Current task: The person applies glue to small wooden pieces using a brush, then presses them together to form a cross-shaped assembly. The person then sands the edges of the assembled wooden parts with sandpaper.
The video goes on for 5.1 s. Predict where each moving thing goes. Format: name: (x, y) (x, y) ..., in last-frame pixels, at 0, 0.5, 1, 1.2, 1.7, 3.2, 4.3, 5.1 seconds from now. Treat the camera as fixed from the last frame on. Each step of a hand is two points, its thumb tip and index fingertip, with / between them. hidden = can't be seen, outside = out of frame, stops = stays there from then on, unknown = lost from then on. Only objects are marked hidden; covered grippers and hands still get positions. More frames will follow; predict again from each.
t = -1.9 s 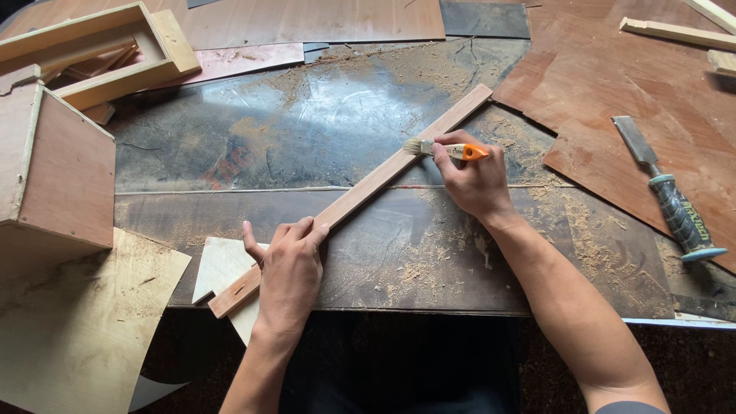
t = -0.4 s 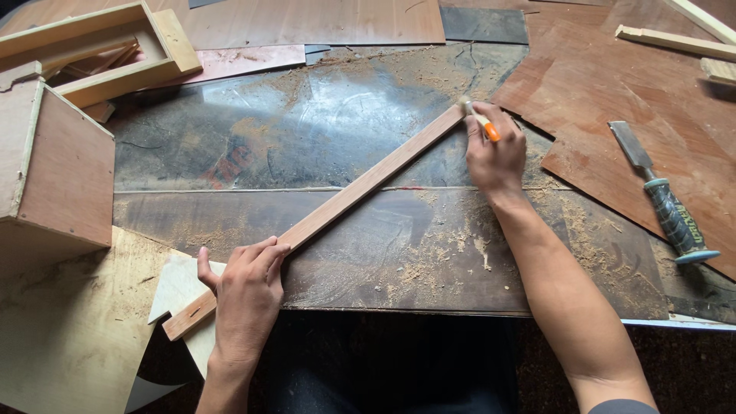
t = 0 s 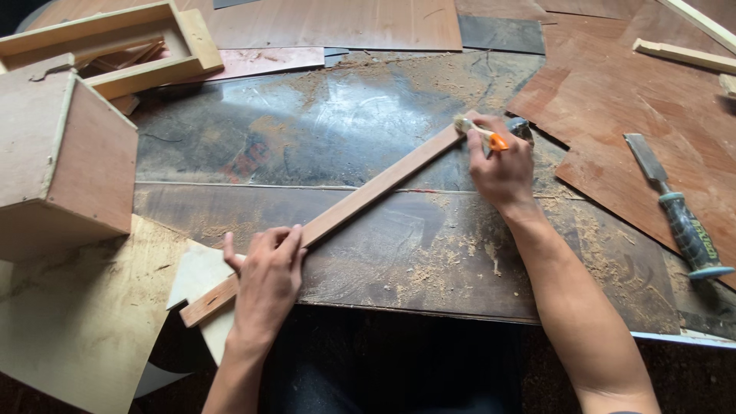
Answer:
paintbrush with orange-tipped handle: (482, 133) (427, 161) (438, 169) (448, 168) (451, 158) (269, 164) (293, 160) (283, 159)
wooden arrow sign on a long stick: (328, 219) (360, 209) (359, 186) (353, 194) (465, 183) (469, 181) stops
left hand: (304, 254)/(302, 234) (366, 225)/(354, 195) (354, 209)/(345, 190) (346, 203)/(348, 182) (444, 192)/(447, 181) (279, 161)/(278, 173) (305, 156)/(301, 169) (295, 159)/(287, 162)
right hand: (471, 129)/(473, 119) (430, 168)/(429, 159) (436, 178)/(447, 166) (443, 176)/(455, 164) (447, 164)/(459, 152) (405, 182)/(410, 176) (404, 183)/(407, 181) (414, 198)/(410, 183)

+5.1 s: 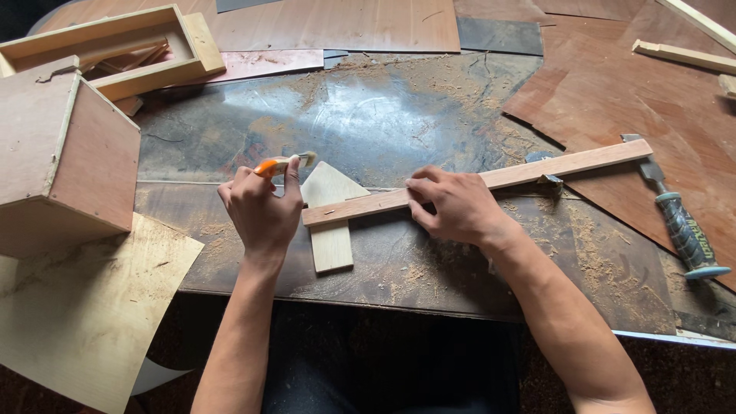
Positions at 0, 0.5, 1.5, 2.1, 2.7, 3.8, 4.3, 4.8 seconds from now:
paintbrush with orange-tipped handle: (285, 163) (252, 185) (286, 206) (300, 211) (271, 236) (265, 236) (275, 210) (272, 175)
left hand: (296, 163)/(289, 166) (270, 181)/(264, 174) (297, 206)/(293, 216) (312, 218)/(307, 215) (273, 233)/(277, 234) (271, 234)/(276, 245) (273, 208)/(281, 217) (277, 173)/(282, 181)
right hand: (412, 202)/(409, 187) (405, 193)/(402, 170) (399, 205)/(397, 195) stops

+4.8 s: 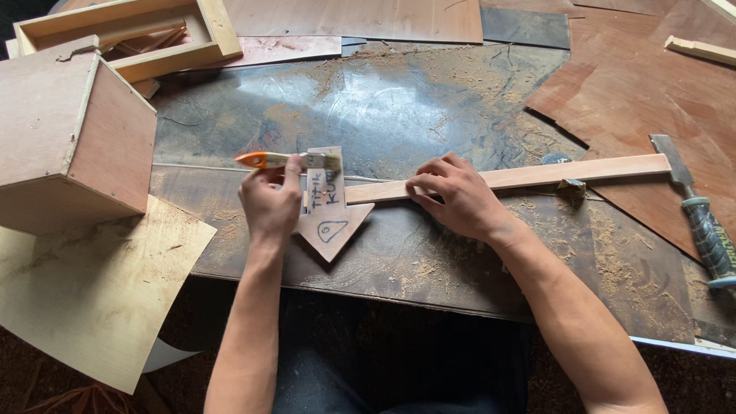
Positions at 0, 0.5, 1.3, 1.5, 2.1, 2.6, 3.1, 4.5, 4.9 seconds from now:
paintbrush with orange-tipped handle: (287, 160) (295, 150) (373, 209) (397, 219) (397, 199) (396, 198) (479, 169) (632, 110) (698, 86)
wooden arrow sign on a long stick: (483, 181) (483, 182) (476, 183) (476, 183) (482, 187) (476, 186) (471, 188) (446, 176) (454, 143)
left hand: (293, 158)/(297, 167) (301, 148)/(304, 158) (365, 214)/(358, 205) (389, 228)/(381, 214) (369, 230)/(333, 170) (369, 230)/(340, 171) (369, 229)/(354, 190) (360, 221)/(346, 185) (349, 209)/(332, 169)
right hand: (415, 197)/(411, 188) (413, 197)/(410, 188) (392, 226)/(393, 175) (390, 227)/(385, 206) (404, 201)/(397, 189) (406, 197)/(397, 192) (490, 144)/(485, 159) (655, 79)/(641, 104) (711, 62)/(709, 77)

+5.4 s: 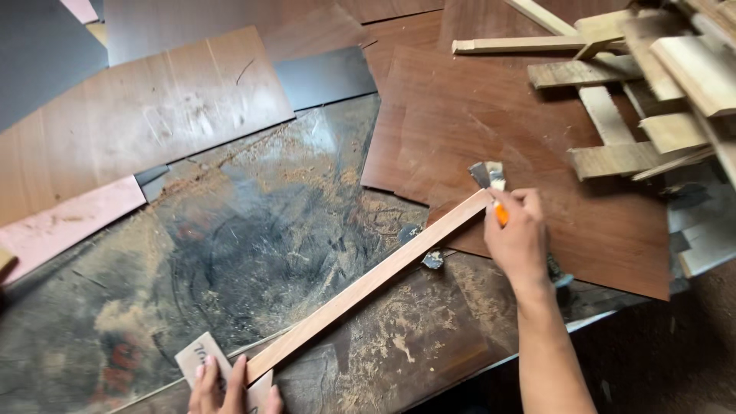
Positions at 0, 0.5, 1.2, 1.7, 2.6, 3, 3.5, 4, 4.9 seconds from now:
paintbrush with orange-tipped handle: (498, 193) (580, 204) (708, 20) stops
wooden arrow sign on a long stick: (351, 296) (421, 248) (666, 162) (610, 45) outside hidden hidden hidden hidden
left hand: (272, 380)/(239, 355) (341, 281)/(335, 265) (465, 204)/(469, 184) (471, 148)/(462, 139) (403, 129)/(398, 120) (511, 211)/(506, 206) (627, 118)/(617, 118) (715, 10)/(683, 23) (671, 53)/(664, 54)
right hand: (489, 205)/(491, 188) (491, 246)/(501, 227) (583, 212)/(584, 191) (508, 195)/(506, 161) (484, 231)/(471, 217) (544, 218)/(529, 216) (644, 122)/(623, 120) outside/(729, 38) (730, 57)/(730, 50)

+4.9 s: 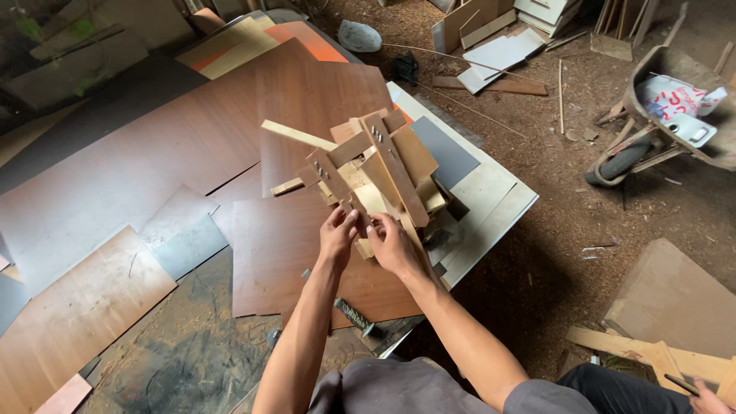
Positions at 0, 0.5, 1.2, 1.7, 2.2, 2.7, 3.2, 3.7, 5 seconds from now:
two-legged wooden welcome sign with square board: (374, 173) (192, 315) (170, 408) outside outside outside outside outside outside
crumpled piece of sandpaper: (274, 338) (274, 338) (274, 338) (274, 338) (274, 338) (274, 338) (247, 351) outside outside
left hand: (352, 212)/(353, 204) (247, 320)/(250, 307) (219, 364)/(223, 348) (200, 405)/(199, 388) outside outside outside outside outside
right hand: (369, 228)/(371, 215) (268, 329)/(264, 314) (247, 381)/(245, 365) (264, 375)/(270, 343) outside/(253, 413) outside/(230, 410) (264, 347)/(262, 336) (222, 381)/(210, 384) outside

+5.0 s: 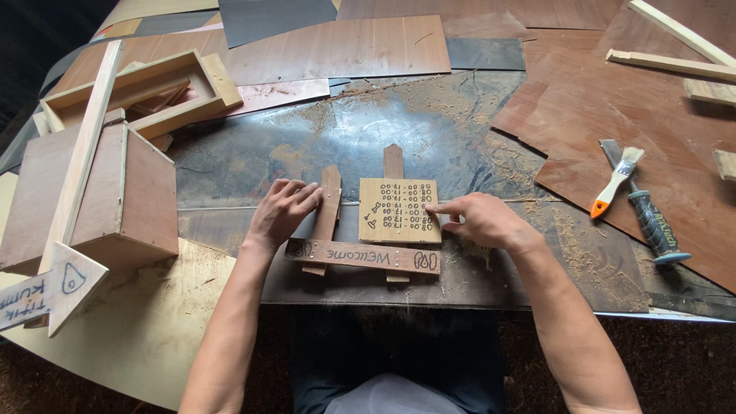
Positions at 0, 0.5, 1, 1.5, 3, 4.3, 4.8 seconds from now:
crumpled piece of sandpaper: (466, 233) (397, 226) (378, 222) (366, 216) (339, 219) (341, 221) (366, 176)
left hand: (309, 200)/(319, 189) (405, 232)/(401, 218) (376, 216)/(369, 191) (380, 258)/(355, 214) (368, 256)/(349, 224) stops
right hand: (442, 228)/(426, 207) (398, 192)/(396, 192) (398, 230)/(377, 224) (386, 225)/(376, 218) (365, 219)/(355, 219) (370, 220)/(357, 221) (369, 195)/(367, 195)

